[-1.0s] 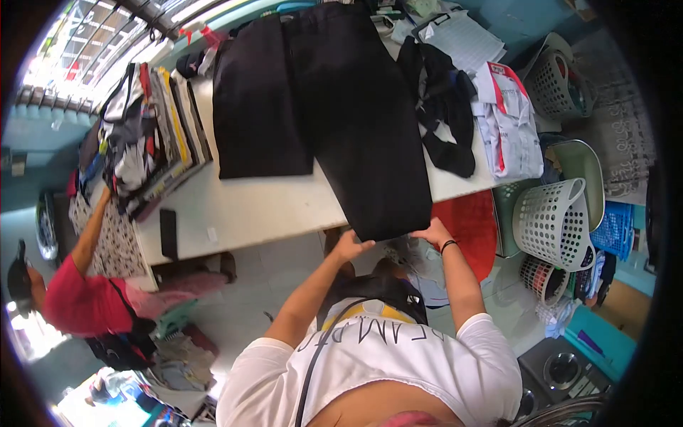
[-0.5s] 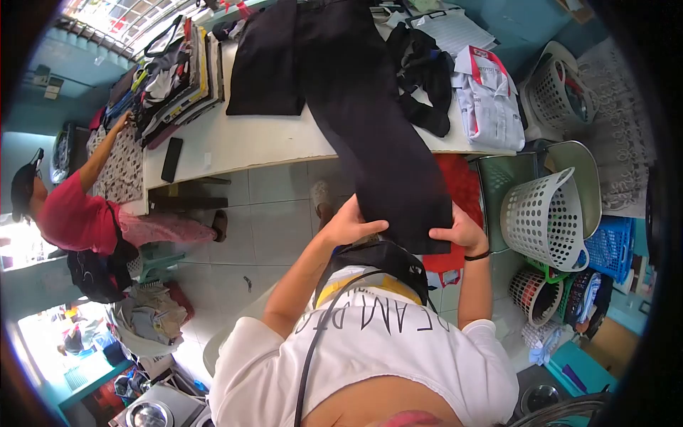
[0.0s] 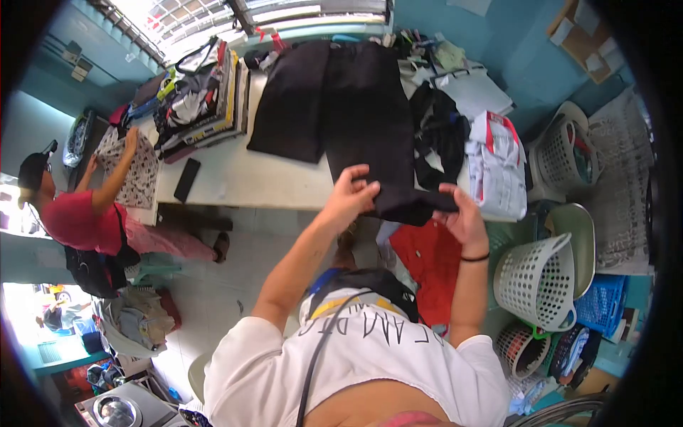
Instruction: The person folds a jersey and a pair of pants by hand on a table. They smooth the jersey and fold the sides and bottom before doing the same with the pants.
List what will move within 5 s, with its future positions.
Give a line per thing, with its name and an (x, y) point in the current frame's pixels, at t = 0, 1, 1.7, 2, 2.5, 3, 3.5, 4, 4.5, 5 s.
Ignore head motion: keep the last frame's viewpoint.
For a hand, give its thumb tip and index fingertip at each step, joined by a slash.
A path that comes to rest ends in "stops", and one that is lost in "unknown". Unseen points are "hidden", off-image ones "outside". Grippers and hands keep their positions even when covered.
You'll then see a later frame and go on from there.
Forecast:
black pants: (347, 117) (330, 110) (322, 61) (343, 74) (371, 103) (373, 84) (342, 118) (333, 150) (326, 143) (283, 153)
left hand: (377, 183)/(367, 166) (258, 142)/(249, 145) (267, 78)/(279, 55) (279, 63)/(288, 58) (391, 68)/(394, 70) (355, 44)/(363, 36) (270, 95)/(267, 82) (287, 147)/(279, 135) (327, 130)/(321, 114) (296, 163)/(286, 151)
right hand: (458, 185)/(444, 185) outside (290, 89)/(294, 75) (307, 94)/(310, 76) (401, 155)/(403, 160) (395, 155)/(401, 153) (419, 119)/(419, 117) (395, 162)/(409, 157) (377, 148)/(383, 147) (297, 124)/(302, 115)

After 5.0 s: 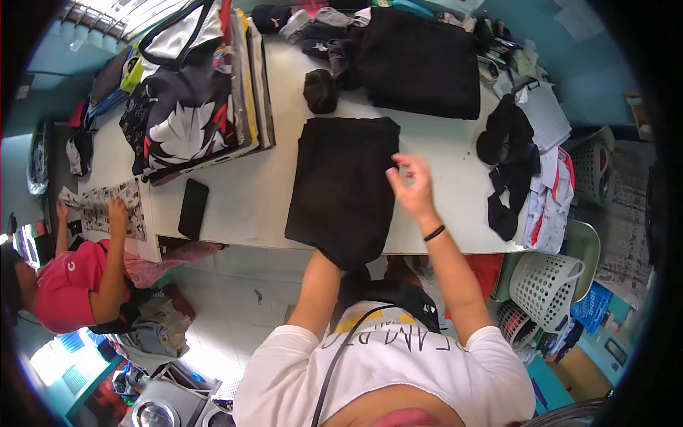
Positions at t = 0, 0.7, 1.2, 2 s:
black pants: (344, 187) (356, 212) (387, 218) (428, 60)
left hand: (366, 205)/(348, 183) (319, 235)/(303, 224) (354, 241)/(343, 221) (388, 49)/(365, 44)
right hand: (388, 174)/(395, 157) (410, 209)/(425, 207) (434, 214)/(428, 221) (499, 114)/(505, 112)

